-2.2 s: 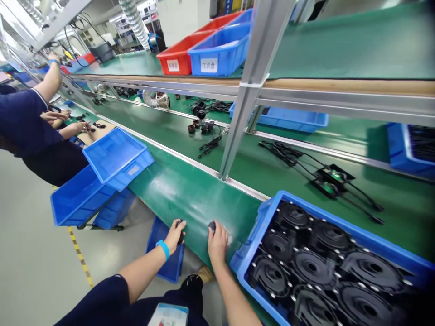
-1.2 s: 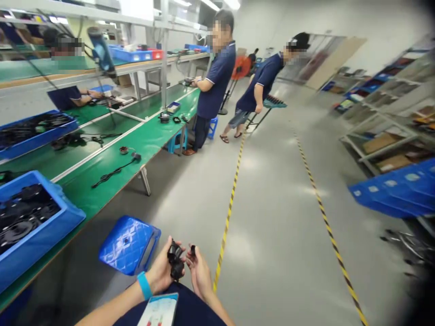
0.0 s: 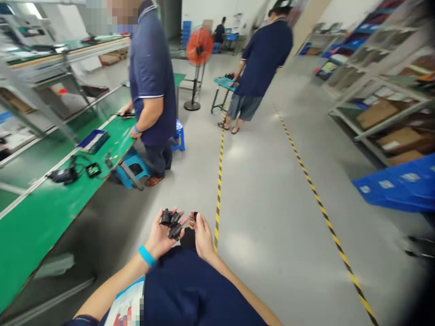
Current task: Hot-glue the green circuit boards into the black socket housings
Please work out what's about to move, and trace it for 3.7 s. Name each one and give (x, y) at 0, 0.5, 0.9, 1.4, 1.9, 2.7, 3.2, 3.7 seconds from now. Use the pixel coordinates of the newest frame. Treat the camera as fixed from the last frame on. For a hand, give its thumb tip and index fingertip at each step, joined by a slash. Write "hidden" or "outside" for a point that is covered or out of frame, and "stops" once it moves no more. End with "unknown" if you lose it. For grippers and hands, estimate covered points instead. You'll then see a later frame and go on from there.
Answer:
handful of black socket housings: (171, 224) (208, 129) (200, 102) (182, 88) hidden hidden hidden hidden
single black socket housing: (195, 216) (237, 140) (235, 114) (216, 89) (187, 80) (162, 85) hidden hidden
left hand: (166, 208)/(175, 209) (203, 124)/(209, 124) (195, 98)/(201, 98) (178, 82)/(179, 86) unknown
right hand: (201, 213)/(193, 212) (241, 137)/(232, 142) (236, 111)/(233, 117) (216, 88)/(215, 91) (186, 80)/(186, 81) (162, 84)/(161, 85) (179, 87)/(177, 88) (183, 82)/(185, 86)

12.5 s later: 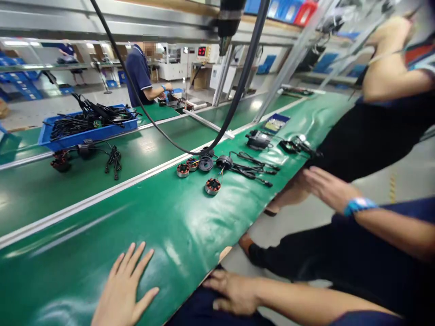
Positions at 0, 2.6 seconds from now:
left hand: (153, 285)/(153, 251) (110, 180)/(92, 163)

